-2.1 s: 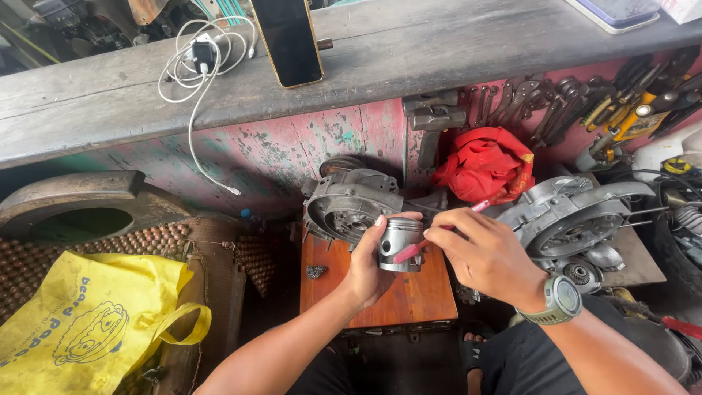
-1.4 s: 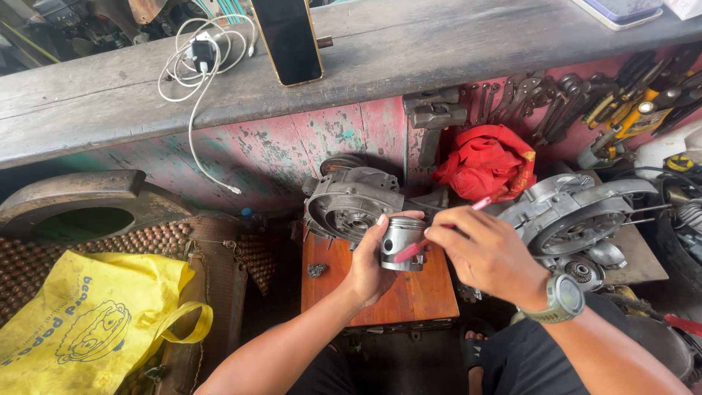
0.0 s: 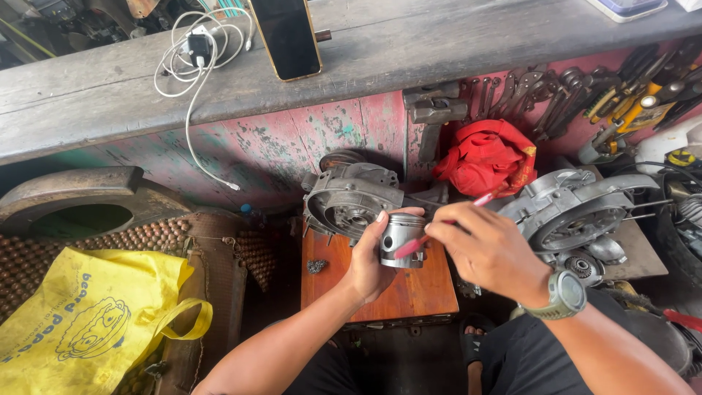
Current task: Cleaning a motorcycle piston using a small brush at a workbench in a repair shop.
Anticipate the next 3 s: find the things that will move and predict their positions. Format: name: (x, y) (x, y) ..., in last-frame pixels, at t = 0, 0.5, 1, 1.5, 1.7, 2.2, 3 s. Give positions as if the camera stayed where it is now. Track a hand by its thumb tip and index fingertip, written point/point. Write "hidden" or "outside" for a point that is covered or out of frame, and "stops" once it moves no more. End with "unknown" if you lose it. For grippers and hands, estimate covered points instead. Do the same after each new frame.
pink toothbrush: (443, 226) (450, 217) (438, 235) (449, 218) (444, 229) (445, 224) (454, 214)
right hand: (439, 229)/(429, 232) (449, 220)/(439, 223) (436, 237)/(422, 239) (448, 220)/(437, 223) (441, 231)/(429, 234) (441, 227)/(430, 230) (451, 217)/(440, 219)

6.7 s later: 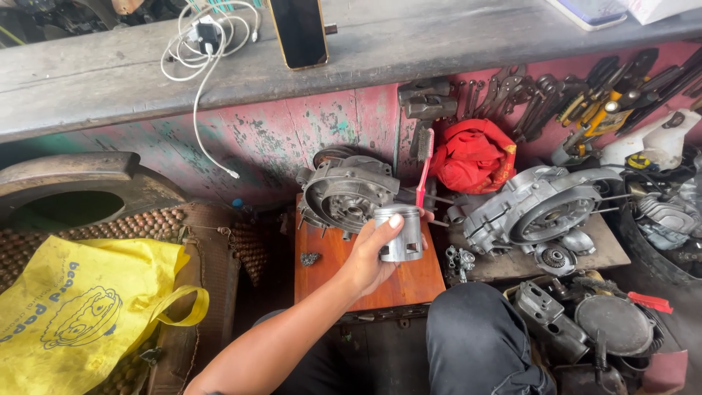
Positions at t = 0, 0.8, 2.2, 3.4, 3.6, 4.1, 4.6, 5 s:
silver motorcycle piston: (398, 234) (395, 241) (403, 210) (400, 211) stops
pink toothbrush: (423, 176) (426, 181) (452, 185) (439, 200) (443, 196) (441, 198) (441, 201) (445, 194)
left hand: (398, 219)/(425, 215) (395, 222)/(420, 219) (391, 195)/(408, 180) (378, 192)/(403, 180) stops
right hand: (555, 390)/(546, 369) (441, 203)/(419, 190) (449, 188)/(442, 181) (437, 200)/(429, 196) (439, 200)/(433, 197) (439, 202)/(433, 200) (436, 205)/(432, 205) (441, 198)/(434, 197)

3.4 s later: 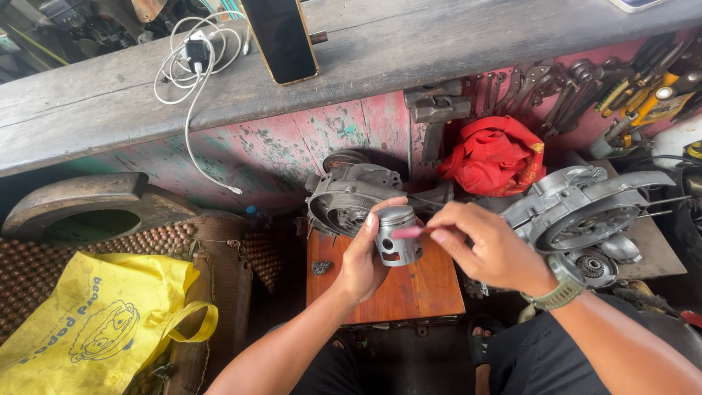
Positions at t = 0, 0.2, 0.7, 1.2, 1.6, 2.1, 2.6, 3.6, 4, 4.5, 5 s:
pink toothbrush: (439, 228) (444, 224) (442, 226) (441, 230) (446, 221) (441, 233) (434, 243) (456, 209) (453, 213) (456, 208) (452, 218)
left hand: (372, 217)/(404, 199) (370, 217)/(402, 201) (370, 216)/(402, 199) (369, 217)/(402, 200) (369, 219)/(402, 200) (370, 222)/(403, 200) (368, 220)/(404, 198) (385, 225)/(410, 199) stops
right hand: (437, 229)/(428, 224) (440, 228)/(432, 224) (439, 231)/(433, 228) (436, 235)/(431, 234) (441, 226)/(434, 225) (433, 237)/(425, 235) (432, 240)/(425, 241) (452, 214)/(446, 213) (448, 218)/(442, 217) (450, 216)/(442, 213) (444, 221)/(435, 221)

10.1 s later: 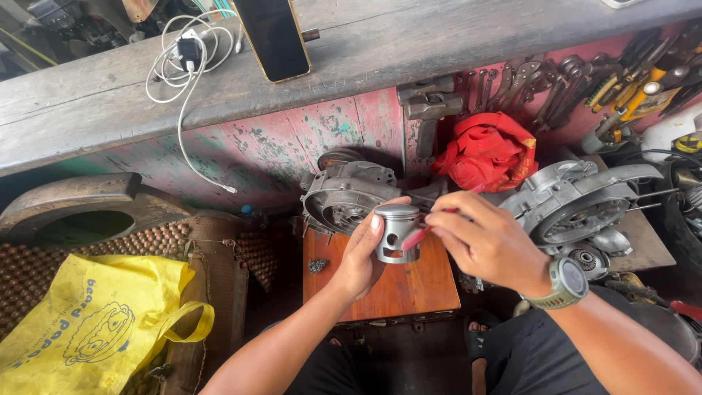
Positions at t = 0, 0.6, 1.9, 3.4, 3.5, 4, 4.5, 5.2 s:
right hand: (436, 223)/(427, 223) (441, 215)/(434, 216) (443, 215)/(436, 216) (433, 225)/(424, 226) (441, 216)/(433, 216) (438, 218)/(432, 219) (436, 224)/(427, 225) (447, 214)/(439, 216)

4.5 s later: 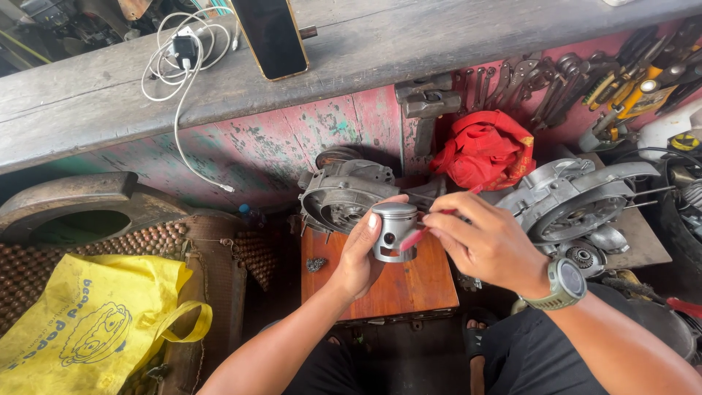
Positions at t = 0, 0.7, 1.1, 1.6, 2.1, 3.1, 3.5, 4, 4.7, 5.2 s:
pink toothbrush: (439, 221) (449, 207) (449, 207) (441, 219) (447, 210) (444, 216) (445, 216) (451, 206) stops
right hand: (436, 223)/(426, 224) (446, 213)/(439, 215) (448, 214)/(437, 215) (442, 222)/(430, 222) (446, 215)/(437, 214) (443, 218)/(433, 221) (442, 217)/(432, 220) (447, 209)/(439, 211) (442, 214)/(435, 217) (443, 213)/(437, 216)

